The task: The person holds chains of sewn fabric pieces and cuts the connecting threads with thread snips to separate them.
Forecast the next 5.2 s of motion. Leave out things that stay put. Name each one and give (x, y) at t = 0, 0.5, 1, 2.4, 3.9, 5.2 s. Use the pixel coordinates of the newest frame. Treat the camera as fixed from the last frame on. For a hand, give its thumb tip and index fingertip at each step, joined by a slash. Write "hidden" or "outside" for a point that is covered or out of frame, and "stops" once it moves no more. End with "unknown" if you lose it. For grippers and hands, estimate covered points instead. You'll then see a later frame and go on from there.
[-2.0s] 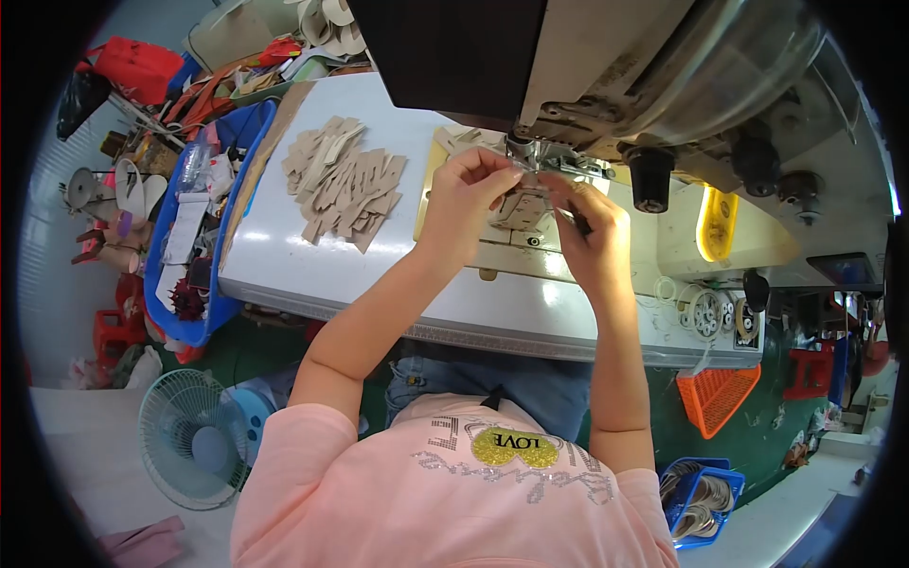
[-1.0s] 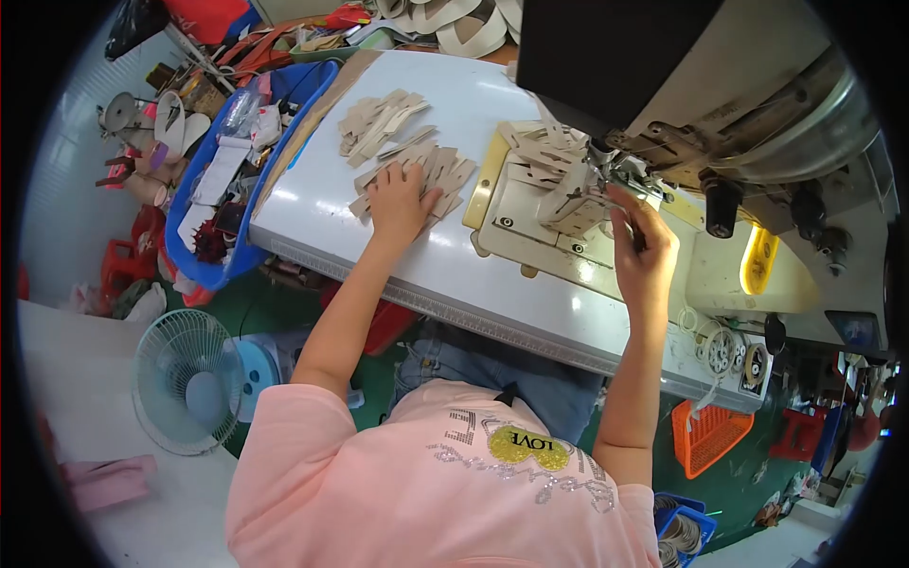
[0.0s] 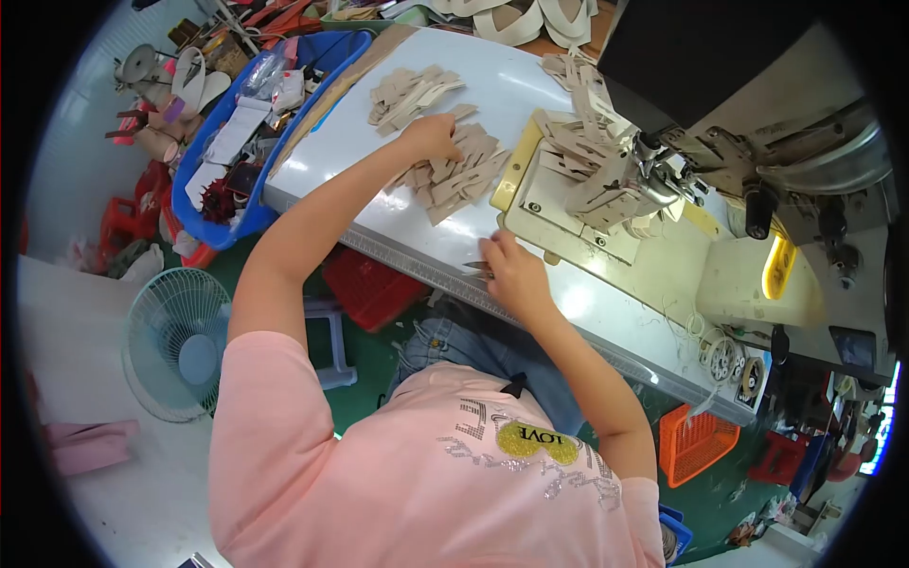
thread snips: (481, 267) (466, 235) (453, 231) (603, 258) (666, 243) (664, 234)
bunch of beige fabric pieces: (430, 156) (434, 152) (423, 135) (609, 264) (703, 233) (701, 184)
slotted beige fabric strip: hidden hidden hidden hidden (605, 252) (628, 196)
left hand: (458, 161)/(447, 139) (454, 162)/(445, 147) (422, 133)/(433, 127) (566, 230)/(579, 244) (617, 223)/(612, 210) (629, 208)/(620, 201)
right hand: (493, 264)/(489, 245) (471, 230)/(468, 201) (468, 231)/(455, 199) (581, 241)/(588, 242) (640, 223)/(641, 228) (654, 227)/(655, 184)

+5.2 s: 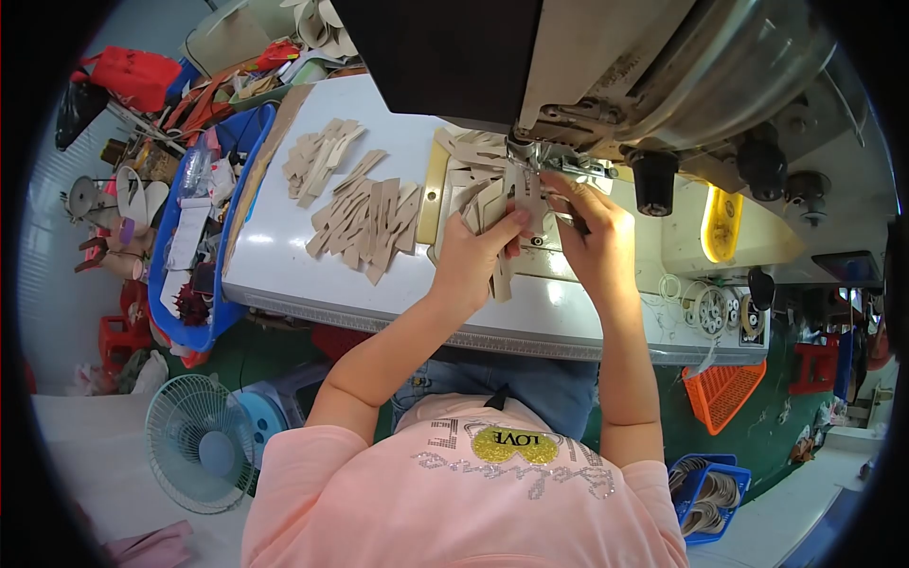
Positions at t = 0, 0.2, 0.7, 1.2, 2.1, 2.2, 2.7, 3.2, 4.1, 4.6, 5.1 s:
thread snips: (579, 223) (580, 223) (576, 233) (582, 222) (579, 221) (580, 222) (580, 221) (566, 239) (582, 221) stops
bunch of beige fabric pieces: (487, 220) (487, 206) (494, 212) (496, 233) (488, 207) (488, 212) (480, 166) (507, 248) (487, 233) (485, 226) (479, 182)
slotted beige fabric strip: hidden hidden hidden (511, 270) (529, 215) (532, 210) (530, 203) hidden hidden hidden hidden
slotted beige fabric strip: hidden hidden hidden hidden hidden hidden hidden hidden (523, 230) (531, 200) (529, 202)
left hand: (527, 213)/(518, 207) (524, 197)/(515, 197) (490, 176)/(518, 195) (525, 231)/(523, 214) (529, 197)/(525, 195) (526, 208)/(522, 205) (517, 171)/(516, 175) (516, 204)/(534, 232) (524, 177)/(525, 196) (523, 212)/(522, 220) (509, 158)/(519, 180)
right hand: (568, 218)/(550, 175) (567, 219)/(551, 178) (552, 231)/(540, 182) (541, 216)/(544, 209) (565, 219)/(549, 171) (564, 220)/(549, 172) (563, 219)/(548, 173) (538, 217)/(542, 207) (563, 212)/(548, 173) stops

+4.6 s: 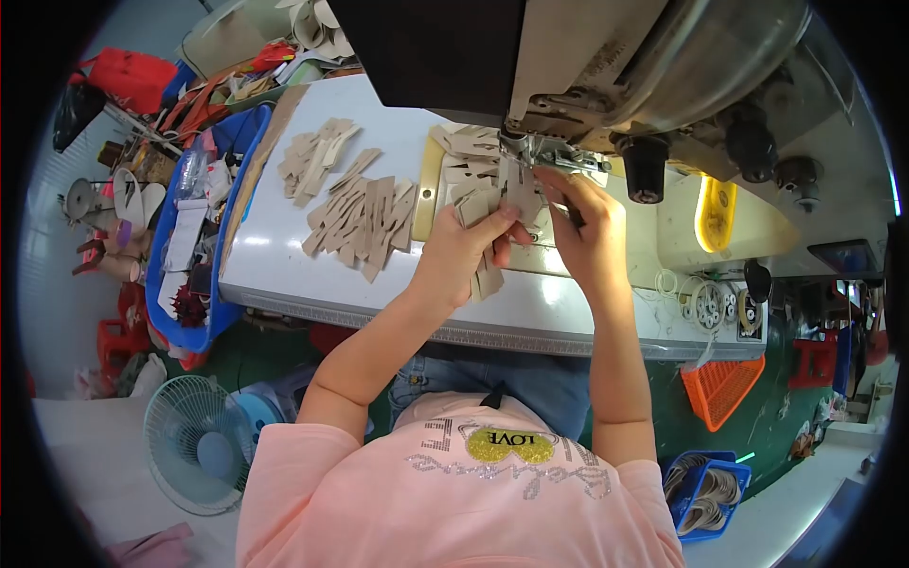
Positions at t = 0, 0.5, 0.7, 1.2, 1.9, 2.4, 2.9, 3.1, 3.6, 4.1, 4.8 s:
thread snips: (574, 214) (575, 215) (559, 233) (521, 251) (572, 218) (573, 215) (572, 214) (565, 225) (526, 246) (582, 221) (572, 217)
bunch of beige fabric pieces: (479, 220) (472, 177) (484, 231) (491, 245) (481, 191) (475, 206) (473, 159) (484, 193) (496, 233) (479, 185) (481, 205)
slotted beige fabric strip: hidden hidden hidden hidden (516, 230) (521, 199) (520, 200) hidden hidden hidden hidden
slotted beige fabric strip: hidden hidden hidden hidden hidden hidden hidden hidden hidden (513, 231) (523, 208)
left hand: (516, 206)/(516, 214) (502, 153)/(512, 174) (460, 161)/(515, 207) (475, 183)/(517, 221) (515, 174)/(516, 174) (514, 201)/(511, 203) (512, 159)/(508, 161) (492, 159)/(513, 183) (469, 179)/(516, 208) (515, 180)/(513, 184) (517, 192)/(514, 196)
right hand: (558, 213)/(543, 168) (555, 211)/(542, 170) (530, 219)/(523, 183) (499, 231)/(510, 225) (551, 209)/(542, 170) (553, 209)/(541, 168) (551, 200)/(543, 171) (544, 218)/(531, 182) (500, 222)/(511, 217) (551, 200)/(551, 181) (555, 211)/(542, 169)

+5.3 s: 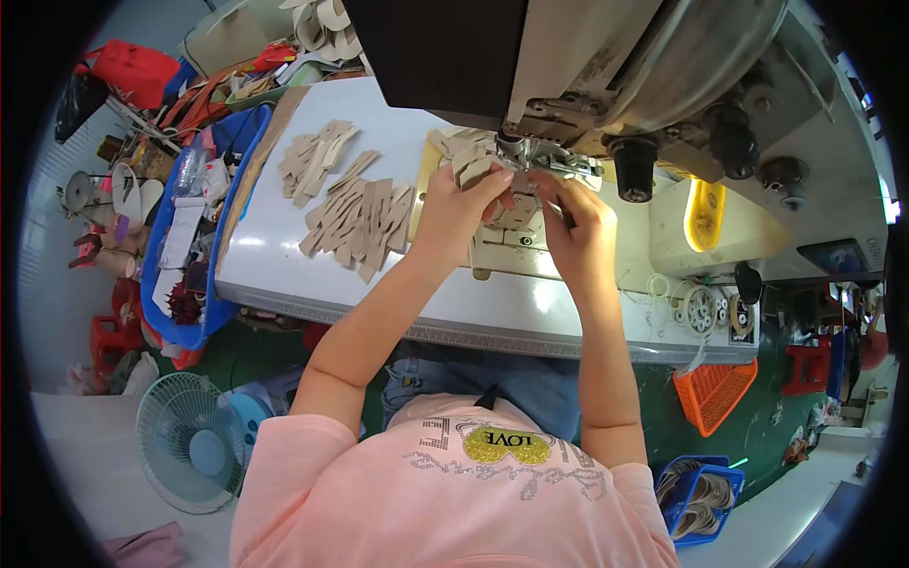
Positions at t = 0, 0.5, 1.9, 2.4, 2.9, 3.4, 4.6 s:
thread snips: (567, 217) (597, 259) hidden hidden hidden hidden hidden
bunch of beige fabric pieces: (473, 170) (438, 196) hidden hidden hidden hidden hidden
left hand: (508, 175)/(504, 175) (473, 186)/(471, 189) unknown
right hand: (549, 214)/(536, 172) (566, 243)/(559, 211) unknown

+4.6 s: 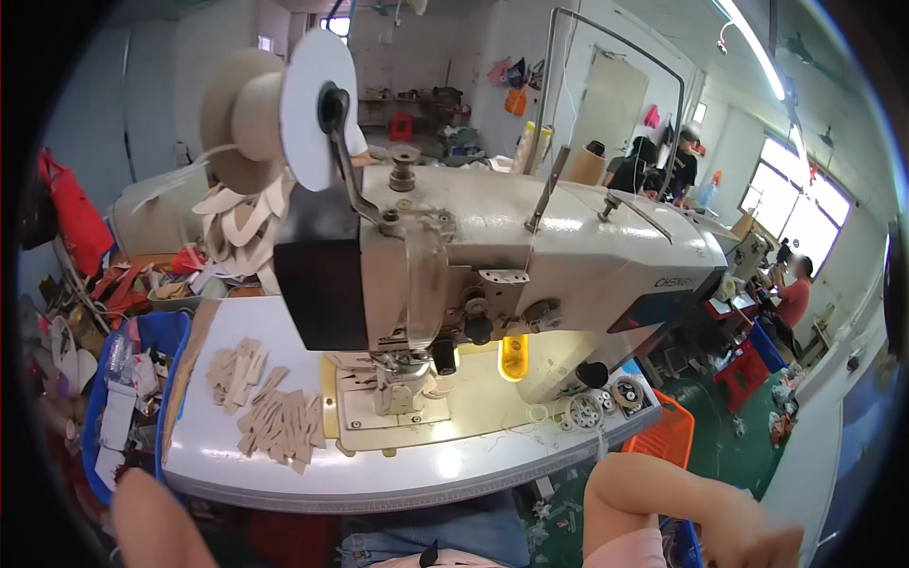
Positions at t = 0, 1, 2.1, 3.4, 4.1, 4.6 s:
bunch of beige fabric pieces: hidden hidden (409, 473) (371, 395) stops
slotted beige fabric strip: hidden hidden hidden (398, 410) (398, 390) (397, 393)

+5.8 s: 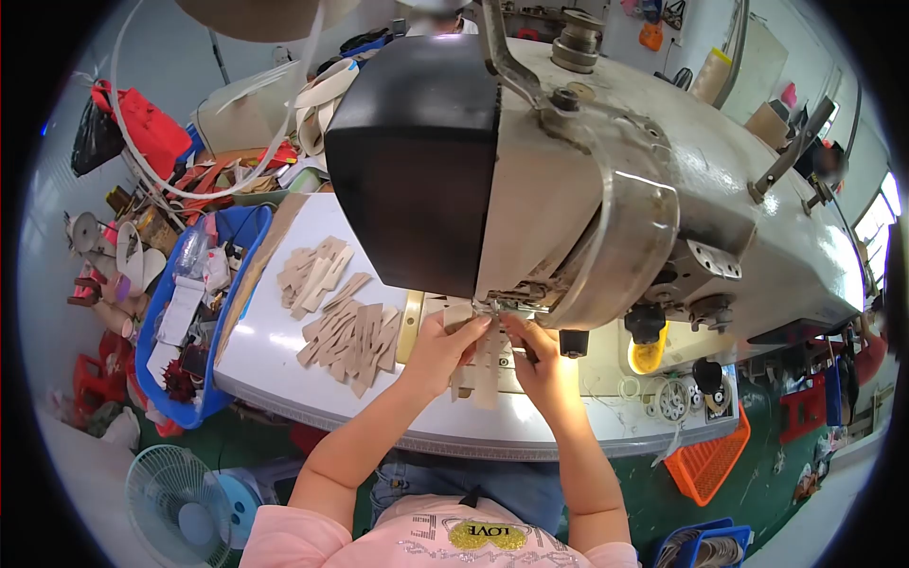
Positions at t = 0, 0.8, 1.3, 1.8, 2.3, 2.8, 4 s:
thread snips: (530, 354) (531, 352) (522, 370) (537, 369) (530, 352) (530, 350) (532, 389)
bunch of beige fabric pieces: (459, 337) (455, 328) (466, 372) (458, 364) (456, 336) (454, 355) (455, 365)
slotted beige fabric strip: (487, 368) (492, 337) hidden hidden hidden hidden hidden
slotted beige fabric strip: hidden hidden hidden (485, 386) (484, 369) (488, 339) hidden
left hand: (486, 319)/(484, 326) (484, 327)/(478, 334) (452, 322)/(502, 349) (480, 347)/(480, 368) (484, 317)/(479, 333) (483, 341)/(480, 354) (459, 321)/(471, 354)
right hand: (525, 351)/(507, 318) (523, 350)/(506, 319) (506, 365)/(493, 334) (499, 368)/(502, 363) (528, 352)/(509, 321) (529, 353)/(510, 319) (493, 378)/(496, 377)

